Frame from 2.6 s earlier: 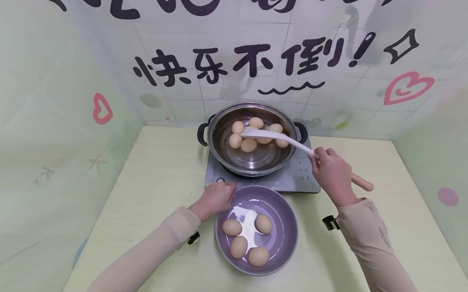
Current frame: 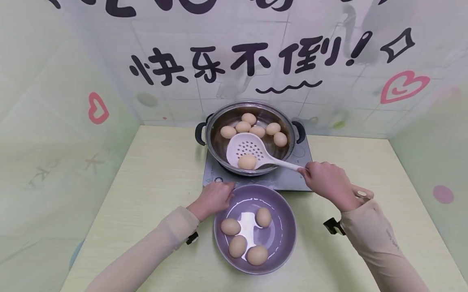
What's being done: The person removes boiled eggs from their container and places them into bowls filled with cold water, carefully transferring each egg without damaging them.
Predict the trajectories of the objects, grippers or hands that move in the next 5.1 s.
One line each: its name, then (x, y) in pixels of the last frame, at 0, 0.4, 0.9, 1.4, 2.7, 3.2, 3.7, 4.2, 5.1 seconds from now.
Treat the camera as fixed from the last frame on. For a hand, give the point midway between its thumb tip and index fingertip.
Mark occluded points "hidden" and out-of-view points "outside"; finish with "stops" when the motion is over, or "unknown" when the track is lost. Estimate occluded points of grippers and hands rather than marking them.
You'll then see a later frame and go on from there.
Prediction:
white slotted spoon with wooden handle tip: (282, 163) (285, 162) (296, 164) (310, 192) (305, 219) (307, 213) (311, 198) (291, 155) (271, 158)
brown egg: (247, 162) (249, 161) (259, 161) (269, 190) (266, 238) (271, 242) stops
brown egg: (233, 144) (233, 144) (233, 144) (233, 144) (233, 144) (233, 144) (233, 144) (233, 144) (231, 160)
right hand: (300, 175) (303, 174) (319, 179) (334, 210) (324, 232) (326, 226) (328, 211) (309, 173) (286, 171)

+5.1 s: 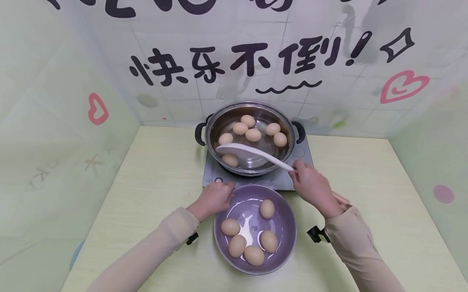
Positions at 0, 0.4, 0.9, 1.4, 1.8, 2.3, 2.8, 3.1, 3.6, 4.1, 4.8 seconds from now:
white slotted spoon with wooden handle tip: (271, 158) (271, 162) (278, 165) (279, 165) (281, 164) (293, 165) (310, 188) (311, 201) (309, 213) (310, 193) (293, 139)
brown egg: (230, 161) (235, 162) (242, 164) (241, 161) (242, 161) (245, 173) (262, 227) stops
right hand: (286, 172) (287, 176) (295, 180) (297, 181) (298, 178) (313, 183) (328, 206) (332, 218) (329, 227) (328, 208) (307, 157)

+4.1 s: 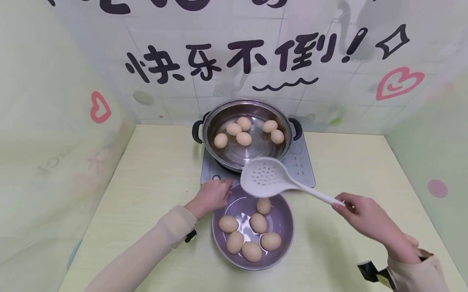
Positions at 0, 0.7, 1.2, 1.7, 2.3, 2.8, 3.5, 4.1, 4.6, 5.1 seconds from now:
white slotted spoon with wooden handle tip: (307, 190) (290, 136) (281, 141) (274, 153) (274, 159) (274, 162) (275, 160) (285, 161) (297, 181) (299, 208)
brown egg: (244, 139) (244, 139) (240, 141) (238, 154) (237, 160) (234, 157) (235, 158) (248, 158) (250, 178) (252, 215)
right hand: (325, 204) (304, 154) (293, 156) (288, 167) (289, 173) (291, 175) (291, 171) (301, 173) (315, 194) (316, 220)

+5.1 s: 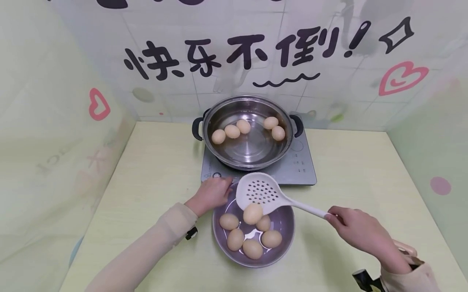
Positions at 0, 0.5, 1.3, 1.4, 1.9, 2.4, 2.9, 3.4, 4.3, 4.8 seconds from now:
white slotted spoon with wooden handle tip: (301, 206) (299, 201) (301, 128) (298, 126) (283, 130) (285, 143) (278, 153) (276, 156) (278, 159) (280, 158)
brown egg: (253, 213) (248, 221) stops
brown egg: (244, 127) (244, 127) (244, 127) (244, 127) (244, 132) (241, 147) (236, 158) (245, 161) (246, 157) (247, 157)
right hand: (318, 219) (318, 214) (317, 145) (310, 141) (295, 141) (297, 153) (292, 163) (293, 168) stops

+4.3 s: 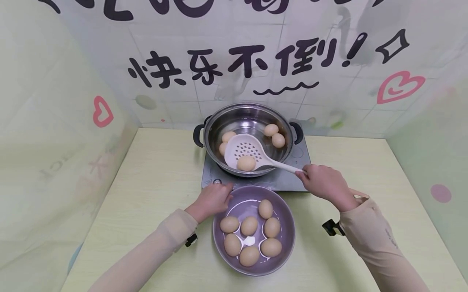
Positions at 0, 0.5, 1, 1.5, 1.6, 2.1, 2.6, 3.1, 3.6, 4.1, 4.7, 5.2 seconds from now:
white slotted spoon with wooden handle tip: (279, 165) (280, 165) (285, 163) (299, 182) (301, 190) (300, 218) (297, 221) (296, 214) (303, 184) (296, 145) (278, 141) (277, 152)
brown egg: (246, 163) (247, 163) (252, 159) (261, 179) (262, 186) (259, 219) (259, 235) (250, 223) stops
brown egg: (229, 136) (229, 136) (229, 136) (229, 136) (229, 136) (229, 136) (229, 136) (229, 136) (229, 136) (229, 136) (229, 136) (235, 155)
right hand: (297, 178) (296, 176) (303, 177) (318, 197) (321, 204) (316, 232) (312, 234) (313, 229) (320, 202) (311, 163) (291, 154) (289, 164)

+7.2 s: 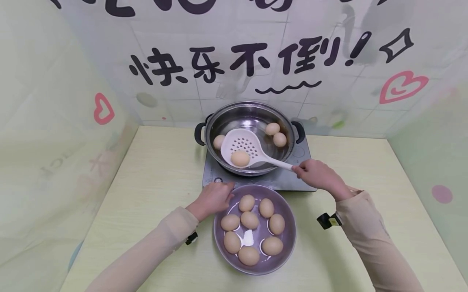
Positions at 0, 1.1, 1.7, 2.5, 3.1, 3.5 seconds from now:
white slotted spoon with wooden handle tip: (274, 161) (306, 200) (304, 218) (303, 209) (295, 140) (279, 126)
brown egg: (241, 158) (263, 197) (261, 225) (252, 237) stops
right hand: (289, 173) (326, 216) (320, 233) (320, 223) (309, 158) (290, 141)

